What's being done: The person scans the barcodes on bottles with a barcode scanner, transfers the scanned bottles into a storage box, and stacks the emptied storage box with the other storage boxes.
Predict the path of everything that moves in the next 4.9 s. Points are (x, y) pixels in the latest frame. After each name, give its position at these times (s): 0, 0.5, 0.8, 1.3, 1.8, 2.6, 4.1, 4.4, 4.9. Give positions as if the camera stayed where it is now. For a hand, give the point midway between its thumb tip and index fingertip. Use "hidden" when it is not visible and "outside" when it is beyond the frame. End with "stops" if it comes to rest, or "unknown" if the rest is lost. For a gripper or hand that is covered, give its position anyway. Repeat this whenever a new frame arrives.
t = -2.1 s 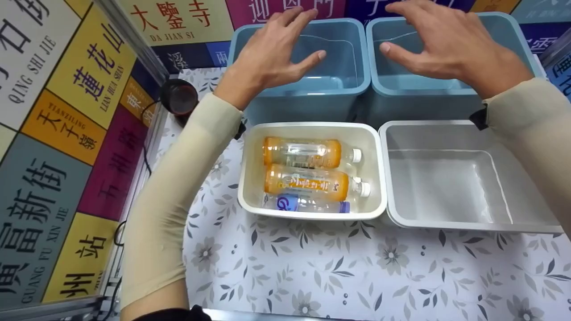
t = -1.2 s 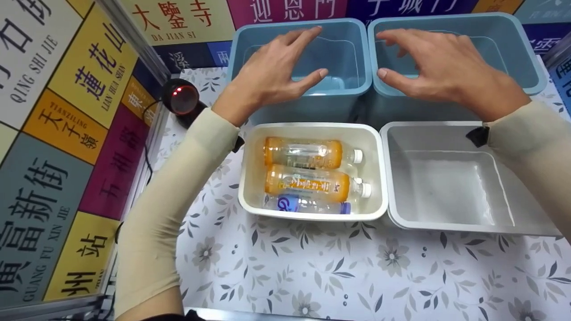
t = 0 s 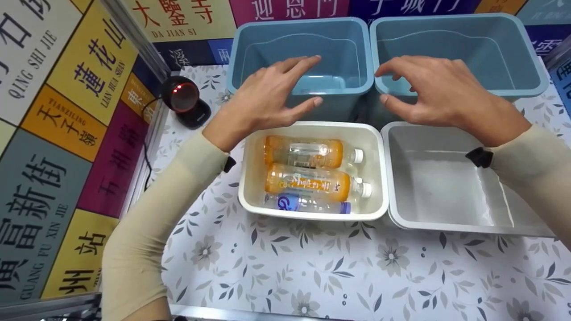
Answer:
left hand: (325, 79) (322, 89) (320, 95) (319, 104) (319, 114) (316, 124) (320, 142) (319, 145) (317, 149)
right hand: (385, 84) (384, 98) (382, 104) (375, 112) (371, 119) (369, 124) (366, 130) stops

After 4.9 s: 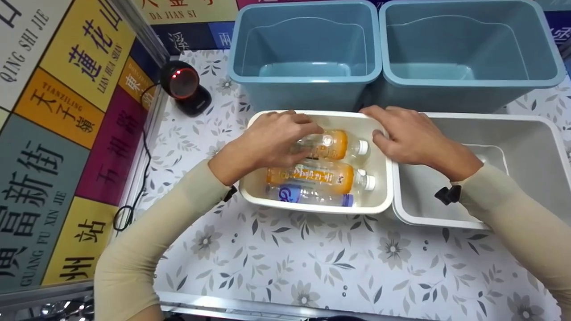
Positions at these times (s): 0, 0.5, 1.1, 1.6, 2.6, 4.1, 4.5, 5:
clear bottle with orange label and white cap: (315, 144) (315, 145) (316, 145) (315, 142) (312, 134) (291, 103) (278, 97) (262, 90)
left hand: (321, 139) (321, 140) (318, 142) (315, 132) (312, 127) (287, 102) (275, 99) (259, 93)

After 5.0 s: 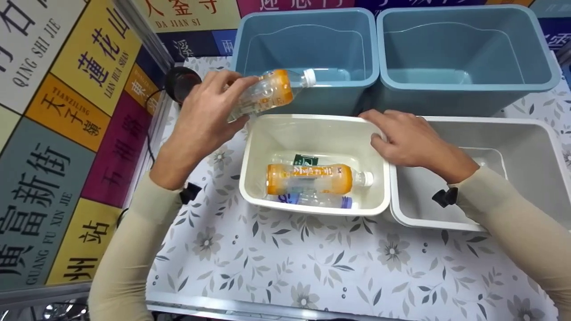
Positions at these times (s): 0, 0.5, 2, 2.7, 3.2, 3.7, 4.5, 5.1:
clear bottle with orange label and white cap: (262, 94) (249, 92) (209, 84) (200, 83) (197, 80) stops
left hand: (260, 97) (248, 94) (208, 93) (202, 90) (199, 86) (200, 84) stops

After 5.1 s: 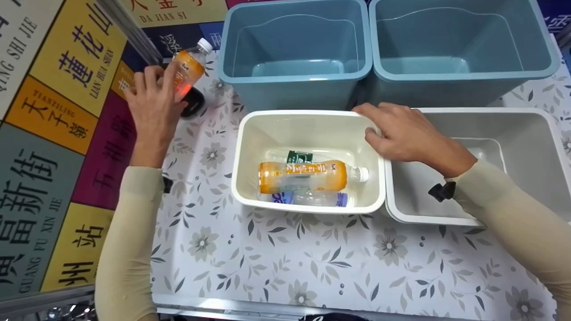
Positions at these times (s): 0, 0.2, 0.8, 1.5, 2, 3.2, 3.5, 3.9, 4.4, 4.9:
clear bottle with orange label and white cap: (180, 76) (180, 75) (178, 72) (179, 60) (189, 53) (218, 27) (225, 24) (235, 22) (251, 19) (269, 22)
left hand: (189, 78) (188, 77) (184, 70) (184, 60) (193, 53) (221, 23) (228, 20) (234, 18) (252, 14) (270, 17)

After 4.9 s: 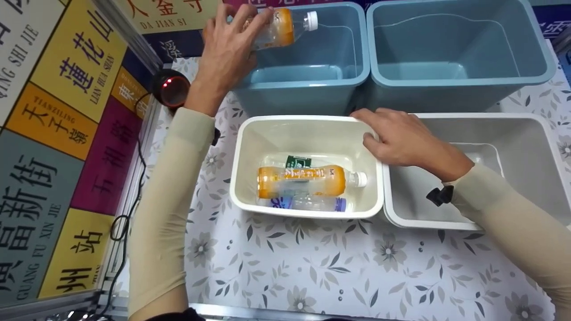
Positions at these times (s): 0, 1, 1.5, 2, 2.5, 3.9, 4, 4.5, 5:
clear bottle with orange label and white cap: (268, 29) (287, 28) (288, 31) (290, 32) (296, 40) (302, 74) stops
left hand: (269, 25) (296, 23) (294, 27) (297, 34) (299, 44) (297, 39) (297, 39) (298, 42) (307, 48)

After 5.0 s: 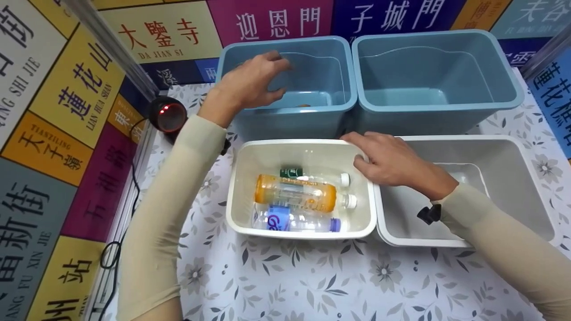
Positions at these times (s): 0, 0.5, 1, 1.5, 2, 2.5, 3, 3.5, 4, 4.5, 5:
left hand: (296, 78) (299, 93) (299, 96) (305, 114) (307, 130) (312, 146) (313, 165) (311, 187) stops

